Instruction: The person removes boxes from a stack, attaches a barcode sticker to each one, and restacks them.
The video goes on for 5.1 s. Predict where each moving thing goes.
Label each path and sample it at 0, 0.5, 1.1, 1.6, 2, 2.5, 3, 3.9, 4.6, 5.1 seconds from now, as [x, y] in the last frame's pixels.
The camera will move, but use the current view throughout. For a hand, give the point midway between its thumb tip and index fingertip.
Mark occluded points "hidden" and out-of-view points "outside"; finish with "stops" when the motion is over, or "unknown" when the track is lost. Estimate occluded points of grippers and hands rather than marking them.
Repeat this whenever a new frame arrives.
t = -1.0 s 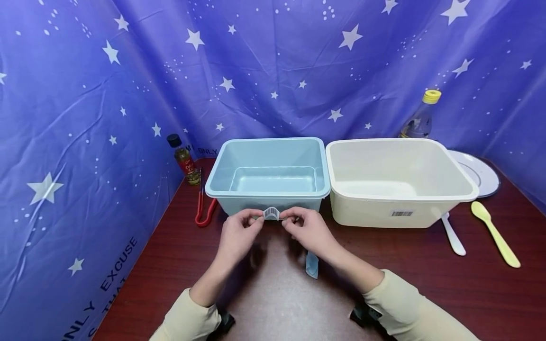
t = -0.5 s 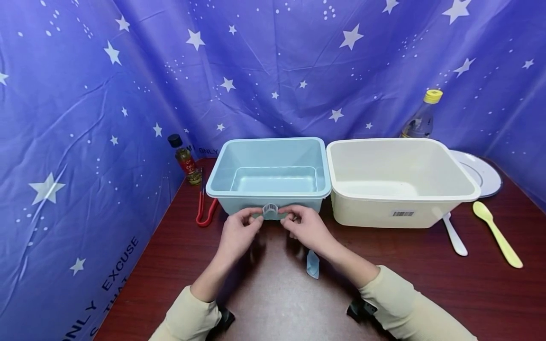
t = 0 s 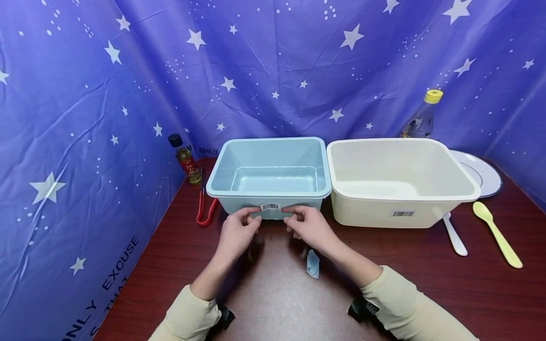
cream plastic box: [398, 183] [398, 183] [398, 183] [398, 183] [398, 183] [398, 183] [412, 188] [412, 187] [434, 168] [439, 136]
left hand: [265, 215] [269, 216] [299, 220] [340, 210] [347, 206] [353, 204] [363, 206] [365, 182] [369, 172] [348, 156]
right hand: [286, 218] [281, 221] [318, 221] [395, 178] [479, 156] [473, 183] [490, 198] [478, 190] [512, 175] [527, 165]

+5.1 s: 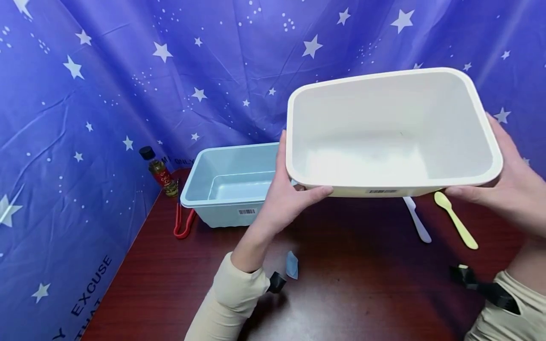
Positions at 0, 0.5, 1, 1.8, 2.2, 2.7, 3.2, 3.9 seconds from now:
cream plastic box: [388, 134] [351, 124] [305, 125] [252, 130] [239, 135] [237, 146] [238, 158] [242, 167]
left hand: [311, 156] [275, 150] [238, 153] [196, 155] [182, 157] [188, 160] [197, 166] [206, 179]
right hand: [461, 155] [420, 146] [372, 143] [316, 142] [301, 146] [293, 151] [288, 157] [284, 169]

